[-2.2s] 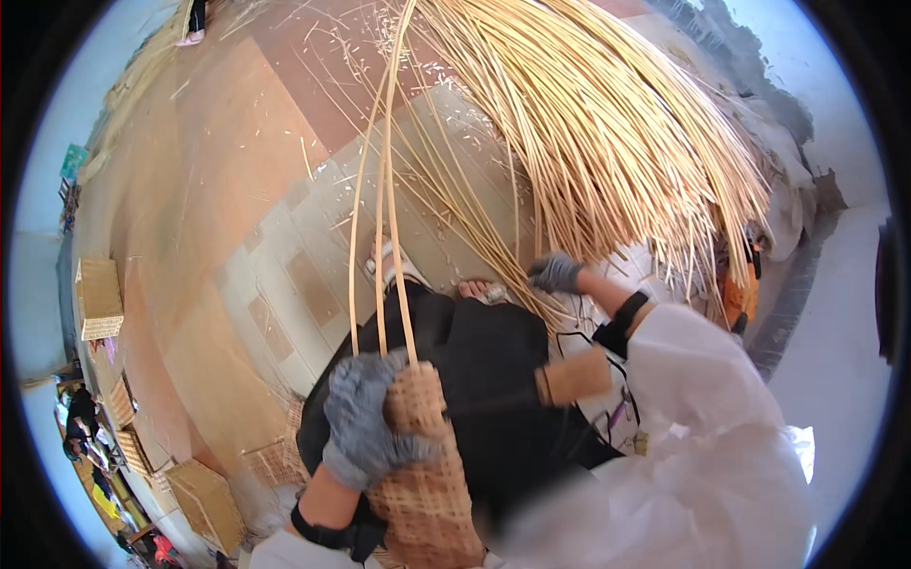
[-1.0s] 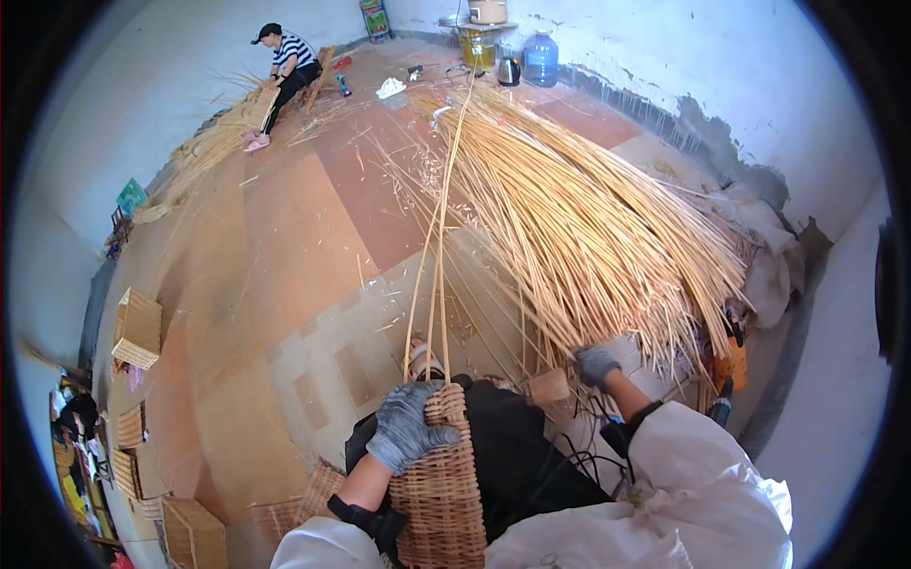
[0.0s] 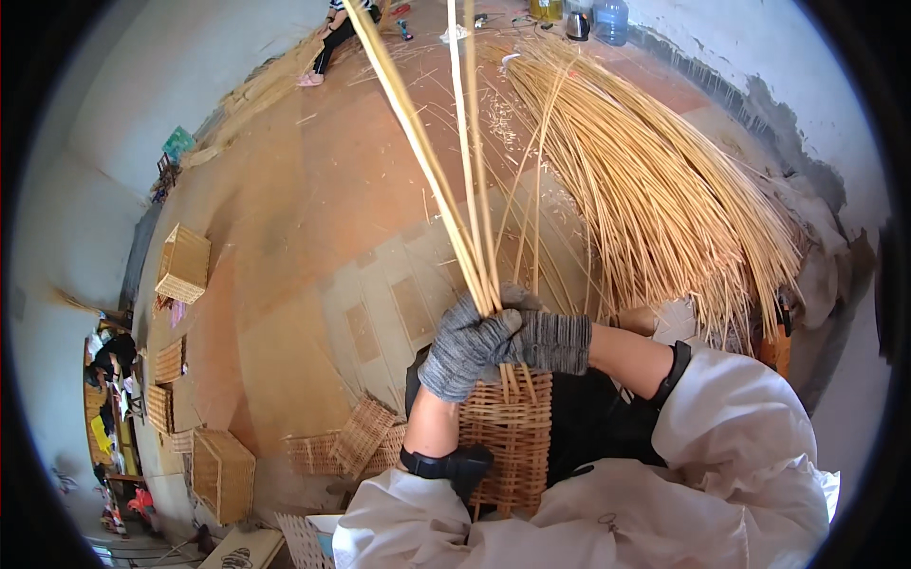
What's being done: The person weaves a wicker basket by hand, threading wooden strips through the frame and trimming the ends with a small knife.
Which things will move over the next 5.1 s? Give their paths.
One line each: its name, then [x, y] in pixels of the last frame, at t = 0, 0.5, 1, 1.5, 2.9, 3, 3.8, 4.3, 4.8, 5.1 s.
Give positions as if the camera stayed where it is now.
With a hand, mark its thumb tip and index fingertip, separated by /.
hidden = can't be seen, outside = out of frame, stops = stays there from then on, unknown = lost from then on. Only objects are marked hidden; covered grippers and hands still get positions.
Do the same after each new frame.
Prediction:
woven wicker basket base: [504, 427] [504, 427] [504, 427] [505, 411] [522, 419] [524, 419] [527, 432] [504, 404] stops
wooden-handled knife: [623, 323] [623, 323] [623, 323] [612, 330] [599, 341] [605, 340] [637, 381] [628, 385] [615, 390] [616, 390]
small bunch of wicker strips: [458, 213] [454, 194] [519, 204] [461, 224] [508, 254] [507, 252] [508, 267] [490, 266] [501, 272] [503, 269]
single wicker strip: hidden hidden hidden [753, 298] [695, 339] [699, 346] [698, 361] [691, 319] [679, 331] [680, 334]
left hand: [513, 321]/[515, 289] [499, 310]/[513, 297] [514, 316]/[533, 313] [510, 334]/[504, 286] [557, 368]/[533, 308] [559, 367]/[534, 309] [552, 390]/[536, 329] [539, 413]/[516, 327] [539, 422]/[522, 324] [542, 420]/[525, 323]
right hand: [486, 339]/[476, 341] [458, 267]/[469, 266] [511, 285]/[509, 284] [666, 363]/[663, 358] [623, 360]/[622, 351] [625, 364]/[626, 357] [654, 378]/[653, 366] [654, 406]/[631, 377] [637, 409]/[616, 372] [637, 406]/[615, 374]

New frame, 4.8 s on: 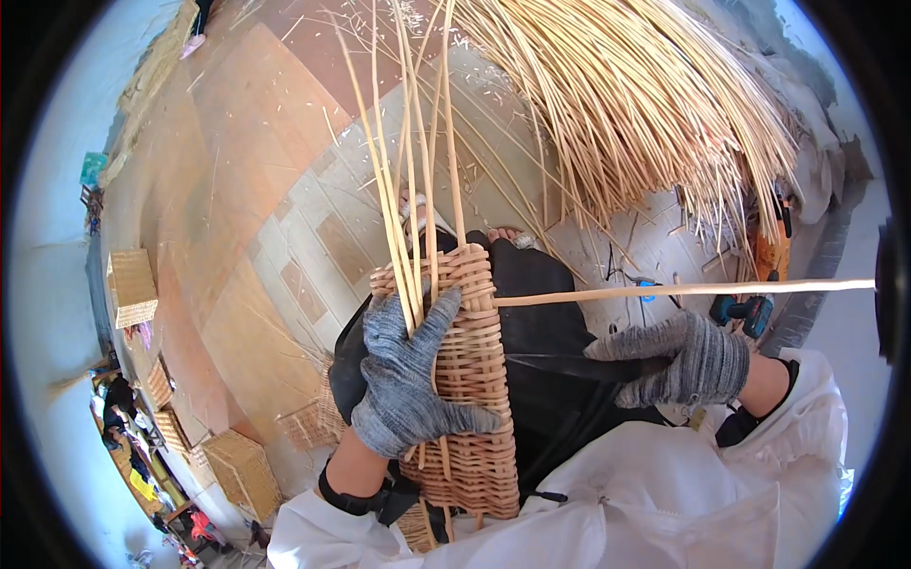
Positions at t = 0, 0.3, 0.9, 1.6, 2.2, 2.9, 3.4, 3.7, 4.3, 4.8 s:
woven wicker basket base: [453, 378] [451, 378] [456, 381] [468, 376] [466, 382] [455, 378] [461, 394] [468, 399] [460, 367] [462, 371]
wooden-handled knife: [595, 367] [596, 366] [598, 357] [613, 344] [602, 357] [581, 345] [617, 299] [613, 304] [607, 311] [607, 315]
small bunch of wicker strips: [406, 220] [406, 216] [415, 218] [449, 211] [440, 227] [421, 204] [404, 193] [383, 178] [411, 188] [408, 206]
single wicker strip: [686, 289] [687, 293] [693, 304] [691, 296] [669, 284] [711, 268] [776, 234] [799, 288] [733, 281] [725, 279]
single wicker strip: hidden hidden hidden hidden hidden hidden hidden [457, 144] [735, 345] [729, 333]
left hand: [497, 426]/[450, 296] [500, 424]/[453, 295] [503, 427]/[466, 299] [516, 427]/[479, 314] [510, 428]/[471, 318] [504, 411]/[465, 300] [467, 344]/[395, 259] [440, 326]/[389, 267] [518, 380]/[464, 287] [517, 383]/[464, 294]
right hand: [626, 407]/[595, 353] [625, 403]/[594, 353] [635, 385]/[587, 344] [629, 365]/[581, 338] [614, 361]/[576, 338] [601, 388]/[582, 377] [534, 362]/[529, 304] [456, 309]/[456, 306] [718, 341]/[697, 327] [738, 341]/[727, 327]

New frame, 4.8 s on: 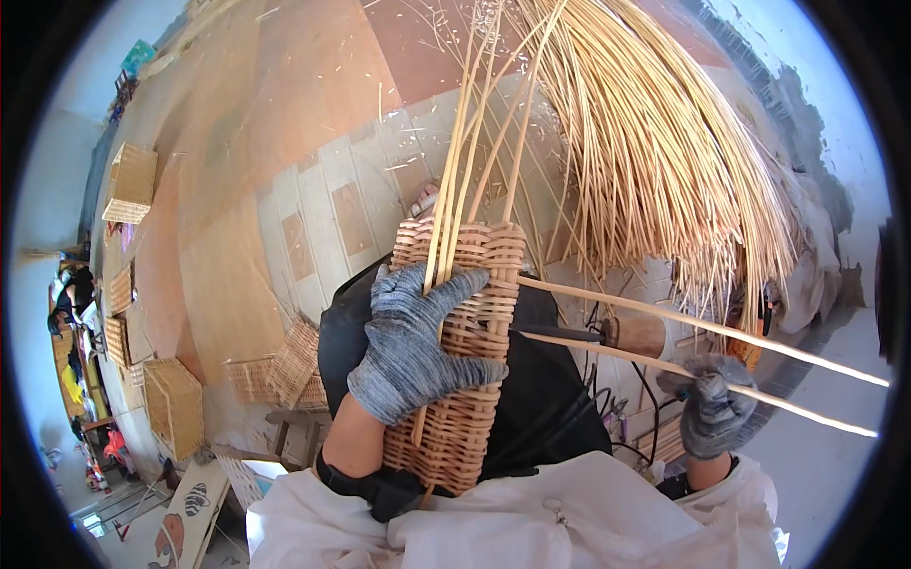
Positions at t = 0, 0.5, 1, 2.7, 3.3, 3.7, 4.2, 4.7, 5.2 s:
woven wicker basket base: [448, 353] [456, 351] [456, 349] [449, 318] [451, 322] [449, 319] [442, 314] [439, 316] [438, 325]
wooden-handled knife: [598, 334] [572, 331] [566, 313] [585, 371] [595, 364] [590, 348] [577, 347] [579, 348] [560, 360]
small bunch of wicker strips: [457, 185] [458, 189] [456, 166] [456, 193] [462, 201] [465, 211] [463, 215] [462, 210] [467, 186]
single wicker strip: [707, 326] [705, 312] [735, 296] [699, 263] [696, 282] [677, 251] [665, 245] [657, 235] [711, 275]
single wicker strip: [700, 376] [693, 367] [726, 354] [690, 316] [692, 336] [684, 306] [671, 299] [666, 292] [710, 330]
left hand: [502, 375]/[477, 280] [507, 372]/[484, 282] [510, 350]/[476, 266] [487, 400]/[482, 292] [487, 406]/[488, 297] [491, 405]/[492, 297] [490, 396]/[484, 294] [491, 397]/[482, 293] [486, 390]/[481, 289]
right hand: [708, 382]/[698, 372] [627, 361]/[611, 322] [608, 338]/[594, 317] [609, 416]/[592, 366] [626, 395]/[594, 353] [625, 368]/[591, 339] [608, 382]/[573, 353] [583, 350]/[549, 326] [579, 402]/[557, 384]

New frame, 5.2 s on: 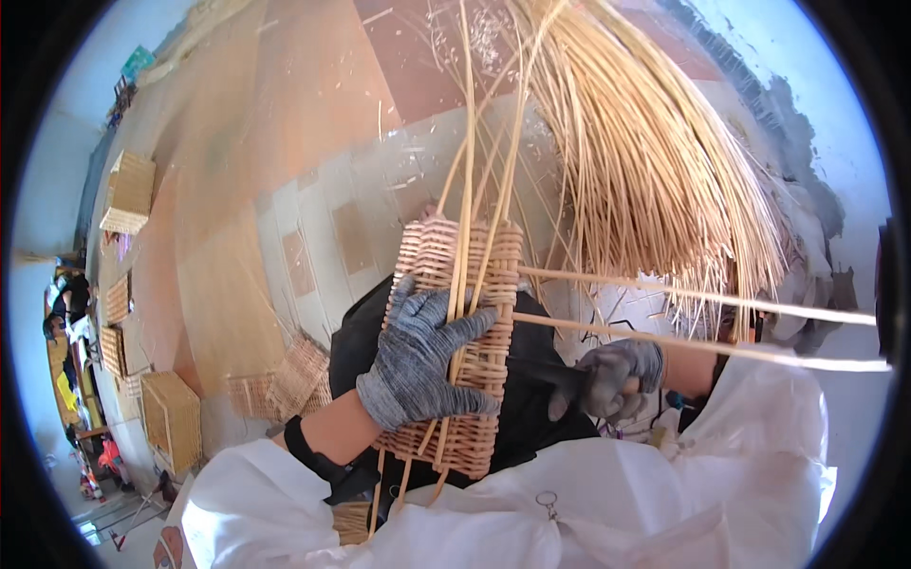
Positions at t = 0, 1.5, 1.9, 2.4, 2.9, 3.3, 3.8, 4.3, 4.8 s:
woven wicker basket base: [447, 346] [459, 341] [460, 341] [465, 341] [480, 336] [446, 329] [448, 304] stops
wooden-handled knife: [561, 376] [592, 350] [571, 340] [588, 355] [602, 366] [598, 376] [593, 390] [574, 394] [580, 384]
small bunch of wicker strips: [474, 213] [495, 201] [495, 208] [496, 184] [533, 199] [480, 180] [473, 211] [471, 216] [479, 228]
single wicker strip: [700, 294] [710, 273] [687, 251] [735, 259] [743, 323] [708, 263] [698, 218] [679, 202] [677, 217]
single wicker strip: [700, 344] [699, 324] [689, 300] [736, 303] [736, 370] [710, 314] [692, 257] [678, 255] [671, 267]
single wicker strip: hidden [693, 407] [692, 384] [663, 332] [708, 440] [699, 397] [680, 330] [668, 329] [665, 333]
left hand: [493, 405]/[487, 311] [507, 391]/[488, 291] [514, 388]/[492, 291] [527, 372]/[499, 285] [541, 374]/[526, 306] [511, 349]/[487, 286] [477, 414]/[472, 296] [489, 424]/[480, 304] [484, 431]/[481, 310]
right hand: [579, 414]/[558, 398] [629, 406]/[642, 394] [600, 377]/[612, 365] [582, 361]/[594, 345] [628, 388]/[617, 372] [685, 389]/[685, 382] [615, 431]/[601, 382] [600, 431]/[582, 387] [613, 408]/[581, 376]

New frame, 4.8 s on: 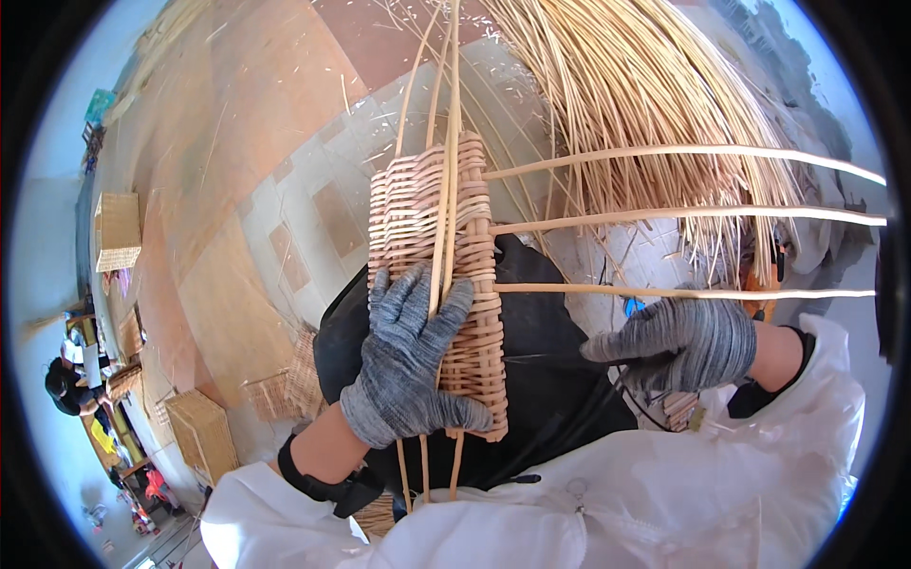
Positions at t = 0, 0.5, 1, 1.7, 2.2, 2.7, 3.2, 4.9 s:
woven wicker basket base: [436, 287] [424, 290] [427, 288] [451, 295] [429, 311] [435, 278] [446, 277] [453, 287]
wooden-handled knife: [592, 361] [572, 357] [592, 351] [585, 334] [608, 352] [591, 328] [597, 334] [616, 320]
small bunch of wicker strips: [448, 192] [452, 182] [466, 187] [471, 171] [490, 138] [489, 137] [545, 145] [526, 151]
single wicker strip: [688, 149] [645, 144] [630, 153] [720, 110] [831, 187] [756, 167] [746, 164] [702, 124]
single wicker strip: [688, 212] [657, 205] [656, 215] [727, 163] [828, 217] [749, 206] [737, 206] [706, 166]
single wicker strip: [688, 293] [675, 289] [674, 309] [731, 273] [817, 317] [733, 290] [720, 291] [721, 264]
single wicker strip: hidden hidden hidden hidden hidden [720, 408] [713, 396] [729, 353]
left hand: [490, 423]/[466, 288] [488, 421]/[458, 292] [497, 422]/[470, 296] [501, 393]/[477, 267] [486, 357]/[487, 289] [497, 367]/[460, 258] [498, 384]/[474, 261] [508, 375]/[473, 254]
right hand: [633, 386]/[591, 353] [609, 367]/[570, 341] [600, 360]/[581, 351] [620, 372]/[569, 336] [470, 226]/[464, 220] [695, 418]/[688, 397] [663, 380]/[677, 365] [712, 312]/[692, 333]

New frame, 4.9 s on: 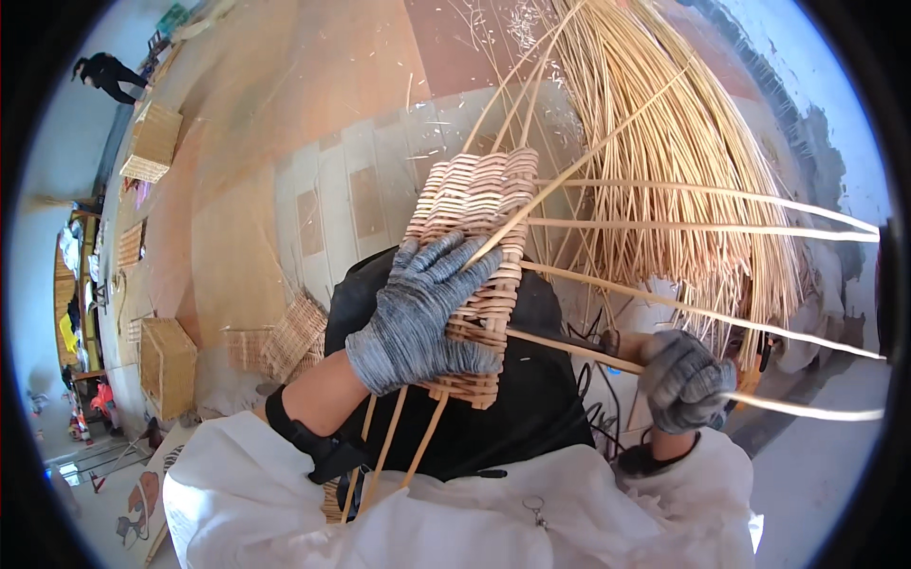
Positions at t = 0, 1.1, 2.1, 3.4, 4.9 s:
woven wicker basket base: [467, 276] [461, 275] [469, 262] [464, 254] [464, 250]
wooden-handled knife: [601, 343] [570, 343] [616, 230] [568, 402] [577, 361]
small bunch of wicker strips: [561, 179] [563, 180] [540, 172] [522, 185] [547, 177]
single wicker strip: [712, 191] [733, 208] [725, 108] [637, 144] [675, 146]
single wicker strip: [707, 226] [728, 240] [730, 152] [687, 190] [676, 186]
single wicker strip: [705, 313] [721, 322] [738, 243] [693, 273] [679, 246]
single wicker strip: [697, 387] [682, 439] [688, 270] [693, 273] [685, 248]
left hand: [492, 369]/[492, 253] [494, 364]/[491, 259] [505, 338]/[487, 243] [471, 404]/[477, 266] [483, 390]/[499, 256]
right hand: [687, 344]/[667, 364] [592, 362]/[581, 333] [576, 299]/[588, 293] [588, 444]/[579, 391] [608, 388]/[578, 347]

